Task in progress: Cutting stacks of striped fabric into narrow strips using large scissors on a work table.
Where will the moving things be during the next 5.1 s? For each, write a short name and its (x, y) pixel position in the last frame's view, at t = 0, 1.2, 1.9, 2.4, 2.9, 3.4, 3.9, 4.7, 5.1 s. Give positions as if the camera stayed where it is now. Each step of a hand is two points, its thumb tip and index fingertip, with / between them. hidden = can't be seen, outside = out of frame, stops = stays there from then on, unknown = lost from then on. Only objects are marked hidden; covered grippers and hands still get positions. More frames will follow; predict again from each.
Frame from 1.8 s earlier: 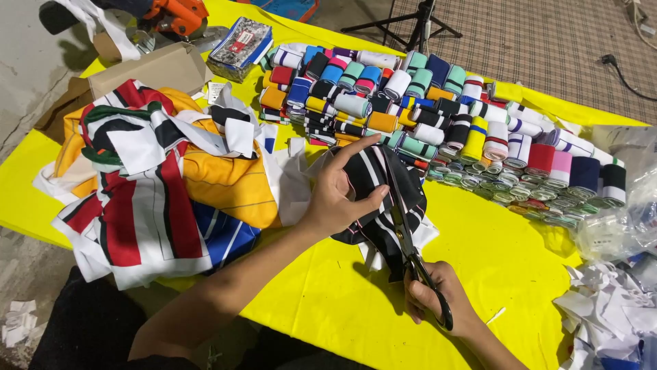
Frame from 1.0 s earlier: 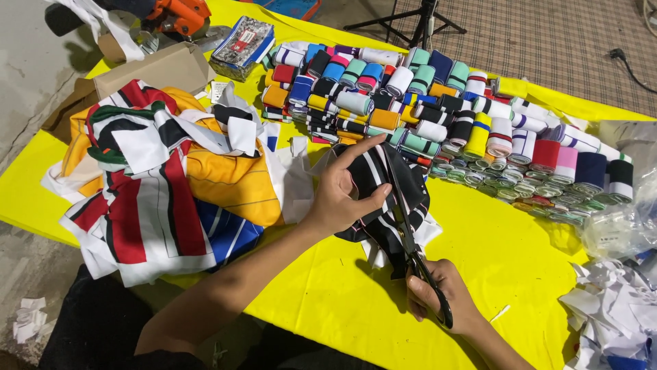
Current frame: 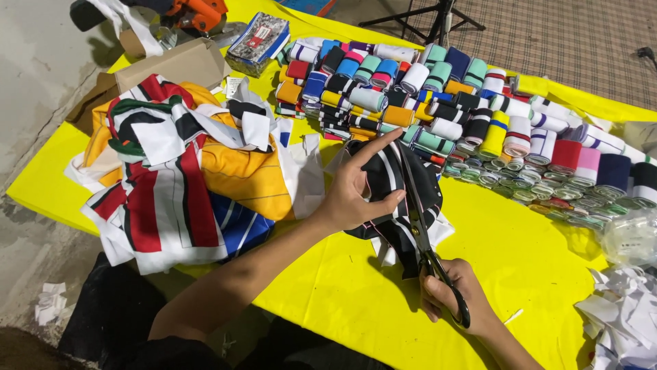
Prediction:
left hand: (403, 193)/(401, 133) (398, 180)/(391, 131) (401, 190)/(402, 140) (400, 190)/(400, 137) (397, 177)/(397, 131) (396, 183)/(392, 129) (399, 188)/(393, 129) (403, 191)/(396, 129) (404, 193)/(396, 127)

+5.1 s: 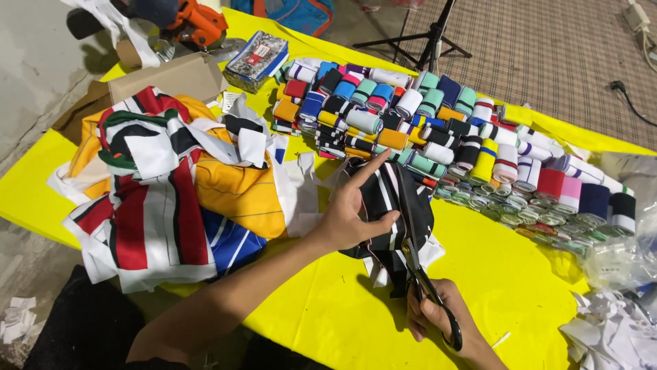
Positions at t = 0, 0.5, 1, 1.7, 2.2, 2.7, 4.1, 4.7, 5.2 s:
large black scissors: (414, 263) (415, 263) (415, 262) (416, 262) (415, 262) (414, 264) (418, 244) stops
black fabric with white stripes: (390, 213) (392, 213) (392, 211) (394, 212) (393, 212) (390, 215) (405, 205) stops
left hand: (397, 214)/(391, 150) (398, 214)/(392, 148) (400, 216)/(394, 149) (401, 221)/(395, 150) (400, 220)/(395, 149) (392, 199)/(390, 155) (414, 183)/(422, 127) (409, 195)/(410, 135) (409, 196)/(404, 134)
right hand: (419, 300)/(423, 316) (418, 299)/(421, 318) (414, 297)/(427, 318) (419, 298)/(427, 317) (411, 293)/(426, 321) (411, 297)/(424, 322) (423, 283)/(405, 290) (428, 285)/(409, 295) (418, 284)/(407, 294)

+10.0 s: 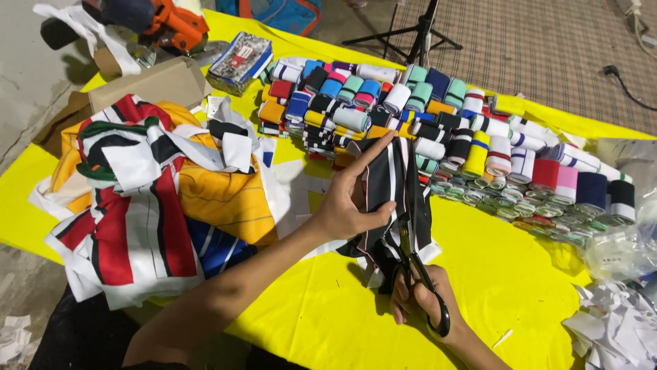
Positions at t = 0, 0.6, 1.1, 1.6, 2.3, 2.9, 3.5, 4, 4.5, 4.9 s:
left hand: (395, 206)/(394, 135) (395, 207)/(395, 136) (386, 177)/(380, 156) (395, 190)/(387, 139) (398, 193)/(386, 136) (399, 199)/(390, 138) (398, 190)/(394, 144) (398, 196)/(391, 149) stops

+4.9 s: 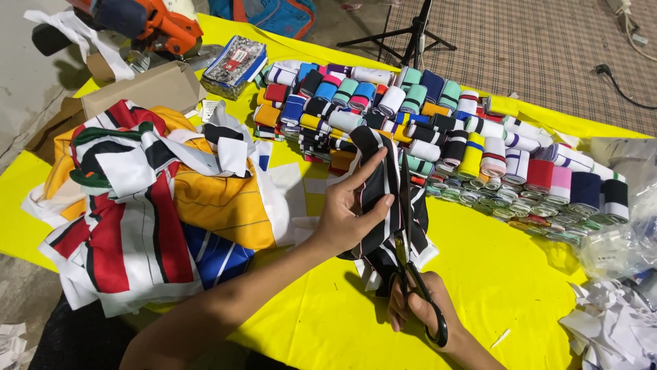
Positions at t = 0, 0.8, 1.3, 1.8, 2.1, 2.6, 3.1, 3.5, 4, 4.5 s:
large black scissors: (403, 255) (407, 256) (406, 252) (402, 251) (401, 252) (402, 252) (401, 252) (404, 251) (439, 232) (468, 222)
black fabric with white stripes: (384, 211) (386, 207) (385, 209) (383, 203) (383, 204) (386, 205) (379, 202) (375, 203) (393, 208) (394, 234)
left hand: (391, 200)/(387, 152) (393, 198)/(388, 147) (391, 200)/(389, 158) (383, 183)/(378, 147) (373, 169)/(357, 126) (371, 164)/(371, 131) (370, 161)/(371, 132) (346, 147)/(346, 117) (381, 207)/(352, 151) (380, 242)/(362, 201)
right hand: (407, 296)/(404, 311) (401, 287)/(410, 312) (404, 287)/(405, 304) (400, 283)/(401, 301) (401, 283)/(406, 303) (403, 285)/(406, 305) (402, 284)/(407, 308) (407, 287)/(411, 311) (426, 275)/(408, 278) (419, 246)/(429, 260)

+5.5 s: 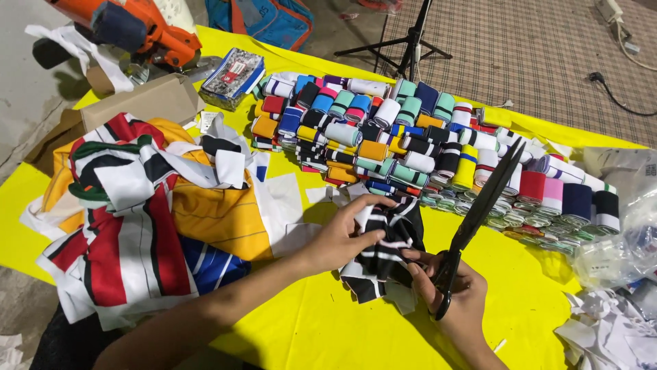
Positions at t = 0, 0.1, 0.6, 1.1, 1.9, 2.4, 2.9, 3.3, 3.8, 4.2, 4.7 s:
large black scissors: (460, 242) (459, 239) (455, 233) (464, 232) (443, 236) (479, 279) (458, 280) (445, 276) (441, 277) (442, 279) (435, 278)
left hand: (385, 237)/(394, 206) (383, 227)/(390, 199) (389, 244)/(383, 186) (382, 230)/(390, 197) (402, 249)/(403, 238) (392, 243)/(396, 215) (390, 243)/(395, 212) (393, 251)/(399, 211) (391, 250)/(399, 215) (386, 247)/(391, 214) (380, 242)/(387, 212)
right hand: (410, 267)/(423, 279) (410, 262)/(424, 278) (408, 256)/(423, 268) (414, 252)/(427, 263) (410, 269)/(431, 286) (510, 335)/(488, 340) (494, 333)/(484, 313) (485, 332)/(477, 314) (484, 332)/(471, 309) (492, 336)/(470, 320) (480, 331)/(462, 322)

